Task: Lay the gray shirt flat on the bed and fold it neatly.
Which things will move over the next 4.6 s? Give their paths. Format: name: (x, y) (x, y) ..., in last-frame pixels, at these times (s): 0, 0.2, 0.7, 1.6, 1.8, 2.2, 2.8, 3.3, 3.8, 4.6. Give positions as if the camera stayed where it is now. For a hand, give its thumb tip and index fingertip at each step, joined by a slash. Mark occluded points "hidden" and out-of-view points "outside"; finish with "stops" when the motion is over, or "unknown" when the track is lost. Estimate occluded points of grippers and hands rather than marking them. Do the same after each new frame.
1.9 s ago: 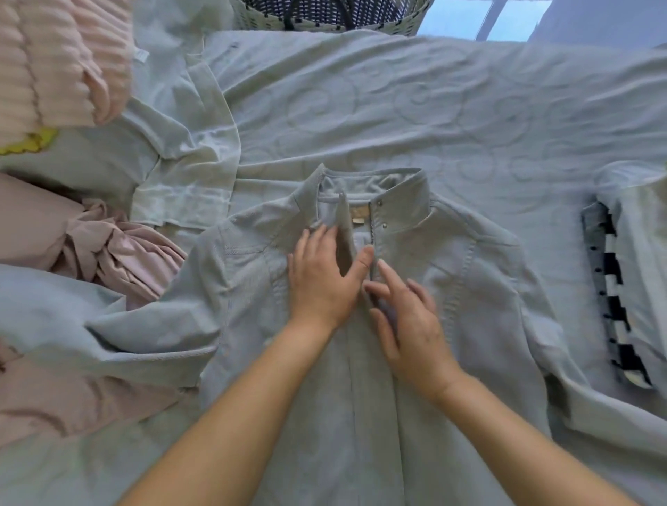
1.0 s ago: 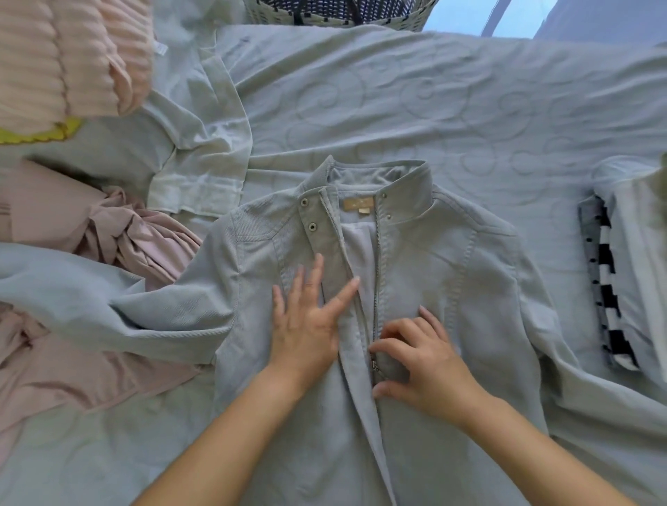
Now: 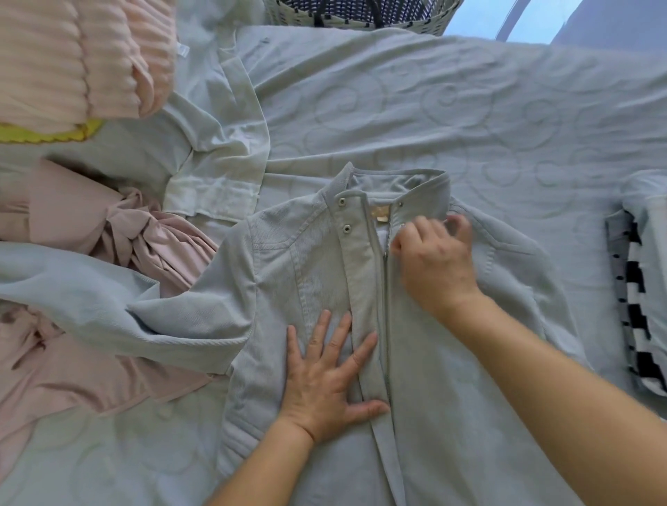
gray zip-up shirt: (386, 365) (391, 360) (382, 363) (382, 363) (363, 352) (317, 309) (313, 333) (278, 381) outside (394, 410)
left hand: (388, 400)/(371, 329) (387, 396)/(372, 329) (358, 356)/(345, 309) (83, 310)/(46, 261) outside outside outside outside unknown
right hand: (418, 241)/(412, 245) (419, 182)/(413, 181) (438, 288)/(446, 252) (309, 383)/(312, 328) (229, 361)/(239, 305) (133, 325)/(145, 270) (218, 294)/(245, 260) (189, 363)/(214, 297) outside (552, 357)/(615, 310)

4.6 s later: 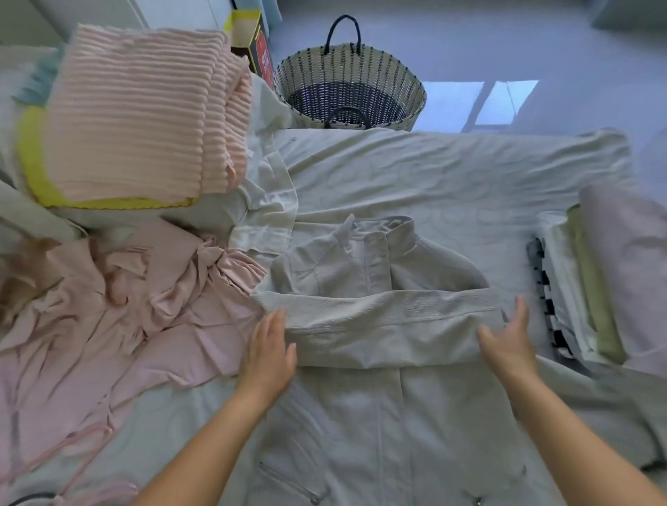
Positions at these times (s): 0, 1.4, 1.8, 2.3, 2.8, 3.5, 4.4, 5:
gray zip-up shirt: (388, 376) (393, 381) (407, 388) (428, 403) (462, 412) (457, 403) (393, 390) (395, 380)
left hand: (290, 340)/(279, 305) (284, 339)/(299, 313) (412, 405)/(394, 367) (640, 505)/(584, 421) outside (624, 348)/(524, 248) (318, 426)/(282, 410) (305, 408)/(290, 382)
right hand: (483, 326)/(519, 295) (483, 440)/(542, 401) (636, 502)/outside outside outside (611, 305)/(640, 292) (510, 369)/(512, 336) (471, 278)/(476, 263)

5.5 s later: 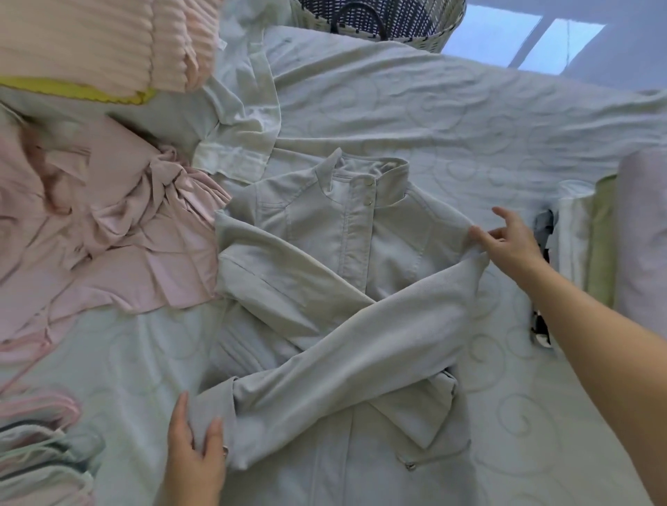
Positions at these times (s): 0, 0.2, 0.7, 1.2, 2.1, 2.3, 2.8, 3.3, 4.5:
gray zip-up shirt: (349, 334) (352, 334) (356, 328) (354, 331) (356, 334) (356, 336) (355, 328) (354, 334) (351, 350)
left hand: (219, 416)/(187, 388) (210, 417)/(178, 381) (291, 361)/(285, 344) (288, 345)/(277, 326) (287, 357)/(281, 319) (270, 364)/(275, 313) outside/(227, 460) (196, 493)/(223, 464) (161, 411)/(158, 429)
right hand: (469, 228)/(491, 209) (484, 227)/(506, 213) (448, 267)/(446, 253) (402, 307)/(394, 275) (398, 347)/(388, 313) (402, 348)/(389, 312) outside outside/(441, 494) (506, 482)/(507, 486)

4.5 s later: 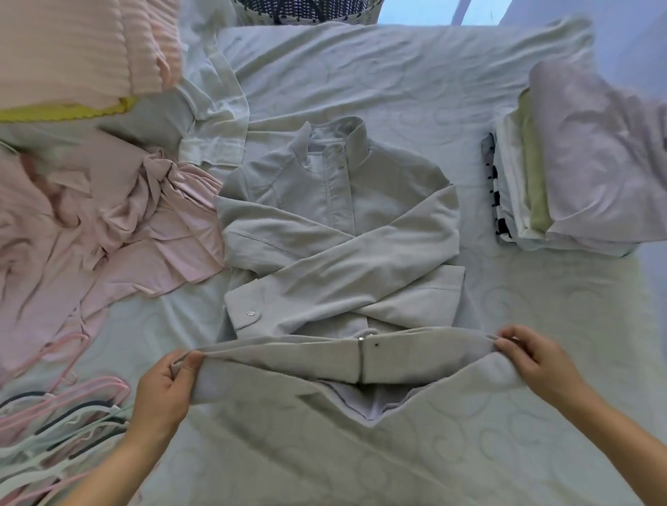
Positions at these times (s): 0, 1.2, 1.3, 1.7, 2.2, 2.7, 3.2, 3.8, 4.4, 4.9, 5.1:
gray zip-up shirt: (349, 271) (348, 280) (346, 281) (346, 281) (346, 281) (345, 281) (391, 265) (413, 262) (408, 263) stops
left hand: (205, 346)/(206, 358) (278, 232)/(267, 216) (329, 275)/(324, 249) (321, 277)/(318, 243) (278, 308)/(255, 278) (254, 299)/(222, 277) (367, 270)/(344, 211) (435, 247)/(414, 199) (439, 241)/(429, 211) (436, 242)/(428, 212) (423, 234)/(401, 211)
right hand: (493, 340)/(491, 336) (398, 214)/(407, 197) (364, 262)/(365, 235) (361, 269)/(364, 234) (332, 330)/(340, 303) (330, 322)/(332, 286) (397, 248)/(391, 238) (443, 237)/(445, 234) (416, 330)/(416, 296) (428, 325)/(420, 294) (446, 293)/(419, 284)

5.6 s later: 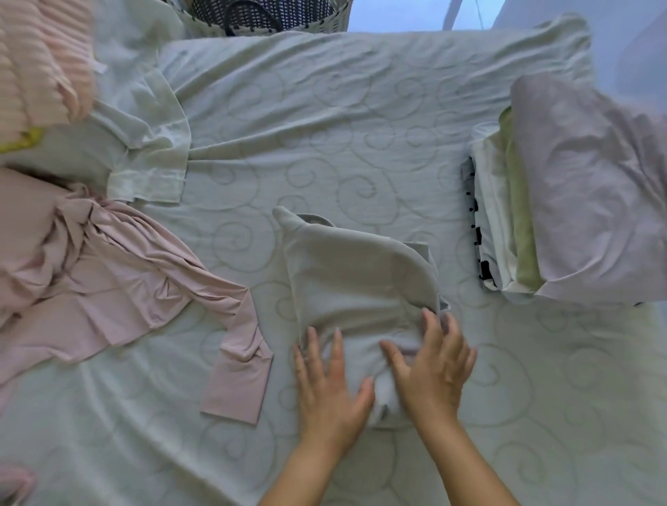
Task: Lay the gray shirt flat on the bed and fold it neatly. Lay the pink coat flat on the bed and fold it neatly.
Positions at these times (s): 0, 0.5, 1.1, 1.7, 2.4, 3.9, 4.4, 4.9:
gray zip-up shirt: (363, 318) (370, 323) outside (656, 171) (612, 204) stops
pink hooded coat: (94, 271) (94, 271) (94, 271) (94, 271) (94, 271) (162, 285) (169, 268) (182, 240)
left hand: (374, 380)/(342, 330) (343, 326)/(302, 277) outside/(618, 50) outside/(635, 122) outside/(609, 141) (17, 446)/(17, 412) unknown
right hand: (384, 335)/(424, 314) (401, 312)/(436, 276) outside outside (606, 165)/(619, 122) outside/(9, 201) unknown

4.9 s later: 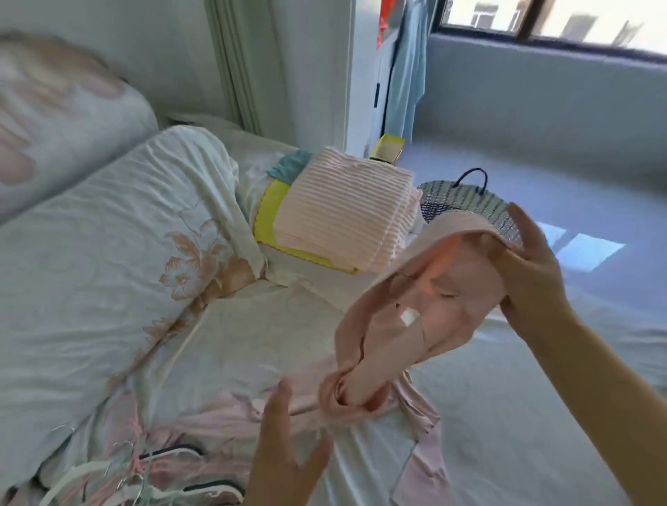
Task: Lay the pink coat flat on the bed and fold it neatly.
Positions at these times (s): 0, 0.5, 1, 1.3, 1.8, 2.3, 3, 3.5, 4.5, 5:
pink hooded coat: (391, 355) (608, 498) outside (615, 471) (561, 368) (623, 302) outside outside (457, 394) (436, 397)
left hand: (320, 407)/(282, 353) outside/(523, 260) unknown

